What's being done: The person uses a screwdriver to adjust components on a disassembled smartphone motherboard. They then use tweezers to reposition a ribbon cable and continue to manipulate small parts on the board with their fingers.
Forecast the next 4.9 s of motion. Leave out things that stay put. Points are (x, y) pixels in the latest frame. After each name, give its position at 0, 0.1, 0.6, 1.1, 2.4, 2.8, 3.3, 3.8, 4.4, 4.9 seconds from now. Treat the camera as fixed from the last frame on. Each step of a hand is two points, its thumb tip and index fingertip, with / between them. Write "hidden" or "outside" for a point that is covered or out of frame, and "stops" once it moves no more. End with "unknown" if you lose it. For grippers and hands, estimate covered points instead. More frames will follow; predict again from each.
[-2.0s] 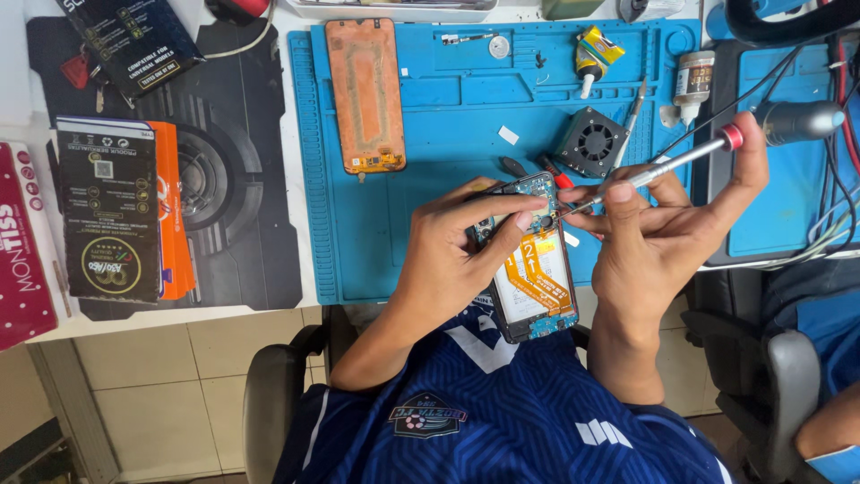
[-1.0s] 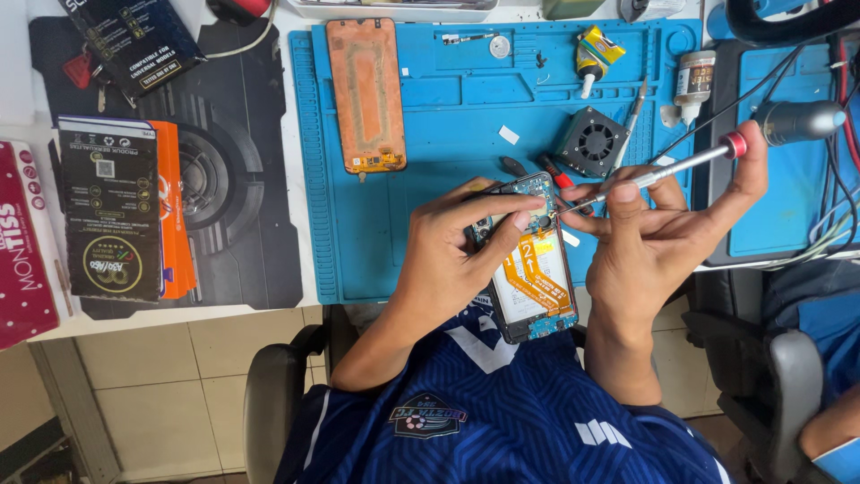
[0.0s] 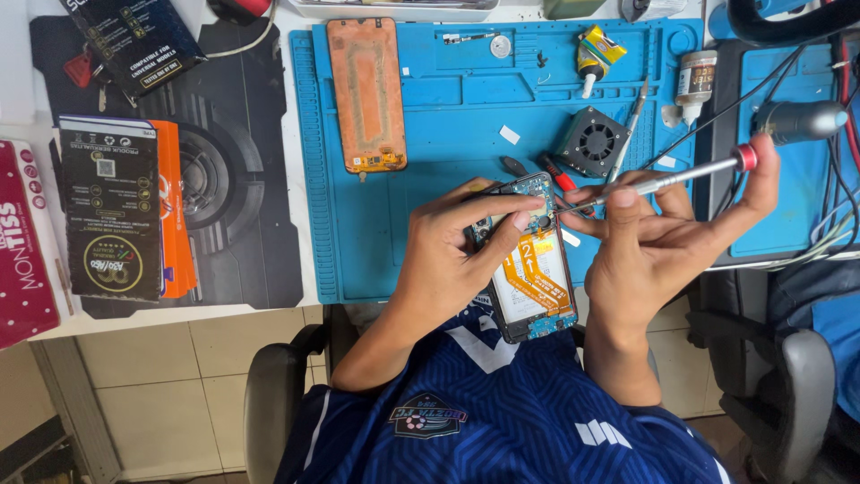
disassembled smartphone: (524, 258) (524, 258) (522, 260) (518, 253) (501, 244) (504, 248) (501, 245) (496, 233) stops
silver screwdriver with red cap: (658, 183) (661, 187) (650, 222) (620, 225) (645, 212) (639, 229) (615, 252) (583, 257) (620, 263) (630, 269)
left hand: (529, 216)/(536, 195) (528, 216)/(535, 194) (523, 212)/(530, 191) (517, 206)/(526, 185) (498, 210)/(500, 186) (497, 214)/(504, 187) (504, 215)/(509, 189) (498, 212)/(506, 181) (495, 209)/(494, 178) (495, 218)/(451, 157)
right hand: (619, 179)/(753, 162) (615, 187)/(759, 172) (600, 206)/(746, 232) (595, 220)/(702, 237) (663, 216)/(754, 216) (660, 230)/(746, 232) (614, 232)/(693, 258) (562, 256)/(619, 280) (600, 283)/(704, 300) (617, 269)/(719, 305)

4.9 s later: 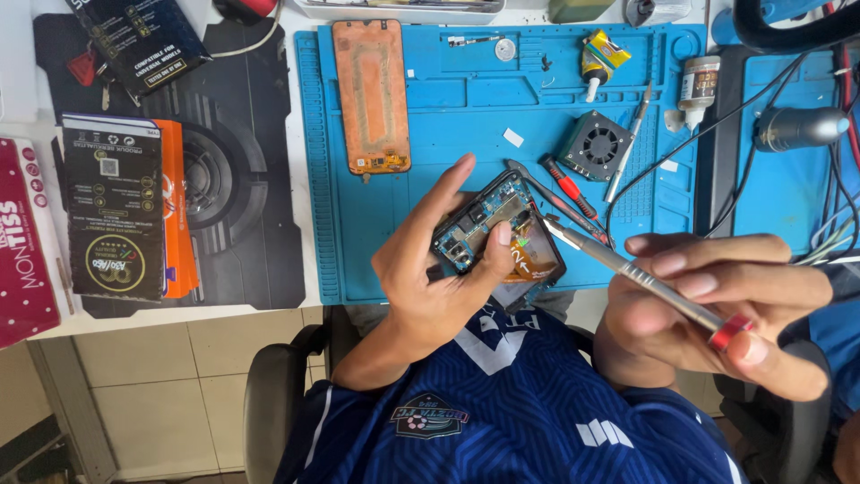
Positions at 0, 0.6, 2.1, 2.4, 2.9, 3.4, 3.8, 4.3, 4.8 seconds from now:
silver screwdriver with red cap: (640, 277) (651, 275) (658, 268) (643, 278) (614, 296) (634, 303) (635, 301) (642, 291) (633, 298)
left hand: (503, 221)/(460, 159) (507, 226)/(473, 153) (514, 225)/(478, 150) (516, 225)/(481, 148) (523, 231)/(493, 166) (524, 228)/(489, 171) stops
right hand: (626, 276)/(732, 317) (653, 337)/(747, 315) (682, 286)/(770, 289) (627, 313)/(724, 303) (584, 295)/(645, 348) (627, 332)/(700, 367) (630, 345)/(707, 360) (681, 343)/(728, 351) (639, 338)/(709, 357)

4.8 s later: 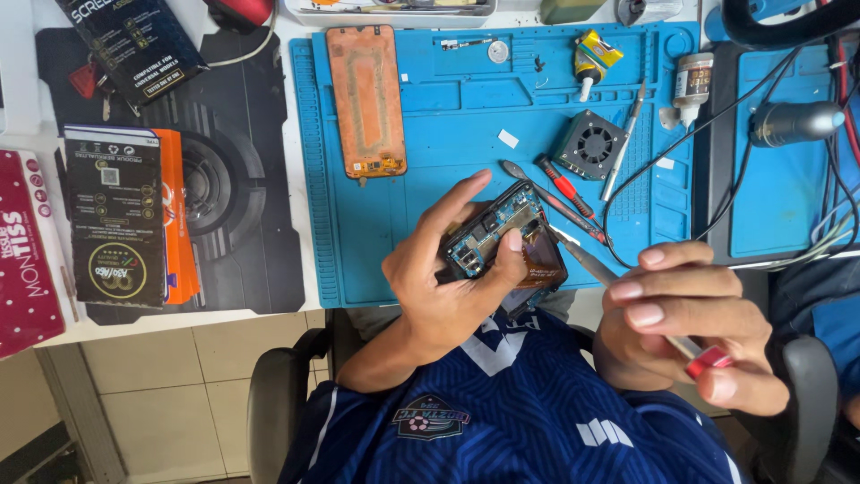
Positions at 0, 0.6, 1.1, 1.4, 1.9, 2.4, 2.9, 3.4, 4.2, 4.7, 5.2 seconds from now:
disassembled smartphone: (507, 247) (519, 268) (528, 278) (535, 286) (534, 281) (526, 279) (525, 277) (522, 278) (519, 275) (521, 283) (546, 294)
silver screwdriver with red cap: (629, 297) (703, 191) (613, 220) (622, 226) (605, 210) (616, 202) (629, 202) (634, 201) (622, 195) (613, 205) (614, 183)
left hand: (517, 232)/(477, 171) (535, 259)/(507, 191) (547, 280)/(527, 230) (550, 285)/(538, 239) (531, 260)/(525, 199) (514, 247)/(500, 174) (501, 238)/(497, 169) (515, 243)/(498, 176) (509, 246)/(490, 171) (507, 252)/(487, 172) (492, 247)/(512, 185)
right hand: (635, 337)/(705, 355) (702, 229)/(718, 193) (554, 282)/(569, 246) (567, 288)/(577, 259) (572, 261)/(577, 253) (573, 245)/(570, 236) (589, 228)/(575, 227) (580, 219)/(572, 224) (566, 232)/(563, 220) (563, 243)/(566, 224) (593, 224)/(576, 207)

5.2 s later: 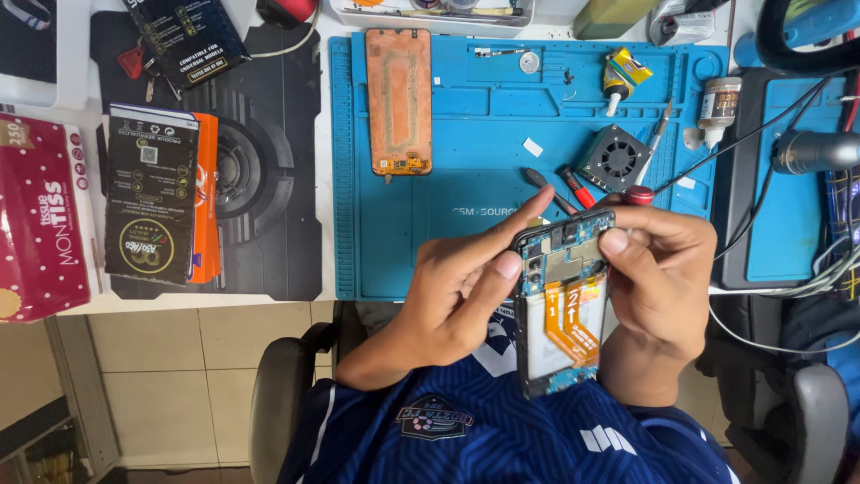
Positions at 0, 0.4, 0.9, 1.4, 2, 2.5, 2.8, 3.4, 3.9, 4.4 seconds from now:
disassembled smartphone: (562, 301) (583, 312) (593, 324) (597, 327) (602, 318) (607, 287) (609, 288) (665, 287) (682, 328) (658, 329)
silver screwdriver with red cap: (634, 198) (606, 192) (553, 210) (551, 216) (564, 211) (714, 234) (720, 246) (768, 269) (783, 314) (760, 321)
left hand: (515, 250)/(540, 190) (547, 280)/(554, 214) (563, 297)/(564, 249) (561, 295)/(564, 287) (541, 282)/(554, 297) (551, 260)/(553, 248) (567, 256)/(566, 246) (682, 254)/(677, 244) (724, 295)/(712, 286) (704, 300)/(699, 280)
right hand: (611, 236)/(594, 219) (613, 223)/(581, 218) (574, 233)/(555, 225) (570, 238)/(543, 237) (588, 253)/(545, 242) (644, 267)/(643, 224) (646, 276)/(653, 233) (712, 262)/(713, 245) (743, 308)/(726, 290) (711, 306)/(701, 293)

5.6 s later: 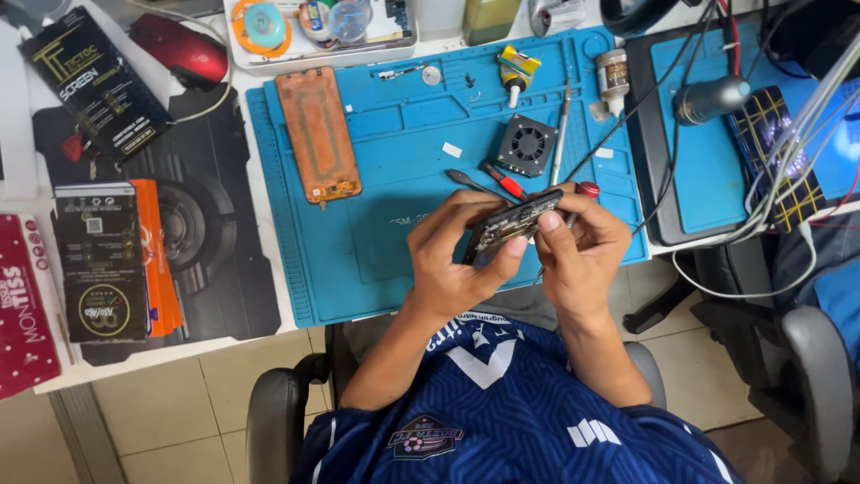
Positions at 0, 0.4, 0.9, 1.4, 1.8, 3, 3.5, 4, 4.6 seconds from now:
disassembled smartphone: (515, 226) (491, 236) (385, 223) (396, 223) (396, 194) (404, 221) (404, 223) (406, 220) (433, 174)
silver screwdriver with red cap: (585, 194) (575, 176) (602, 139) (597, 160) stops
left hand: (522, 231)/(503, 208) (476, 211)/(474, 201) (340, 184)/(374, 174) (373, 185)/(384, 169) (338, 157)/(351, 148) unknown
right hand: (548, 217)/(543, 203) (551, 195)/(542, 178) (606, 150)/(592, 131) (474, 185)/(462, 169) (413, 171)/(403, 173) (420, 201)/(408, 199) (420, 203)/(408, 200) (422, 191)/(408, 194) (504, 193)/(439, 135)

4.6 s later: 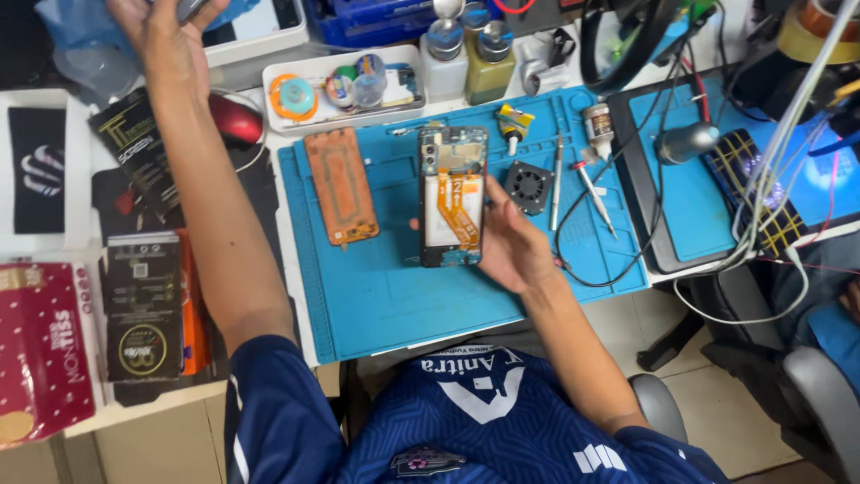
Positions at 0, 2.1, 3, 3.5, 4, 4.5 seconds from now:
disassembled smartphone: (453, 196) (427, 235) (427, 236) (425, 234) stops
black smartphone: (189, 8) (182, 11) outside outside outside outside
right hand: (514, 206)/(456, 168) (450, 253)/(429, 208) (449, 256)/(424, 210) (455, 240)/(422, 206) (472, 224)/(416, 200) (470, 229)/(415, 201)

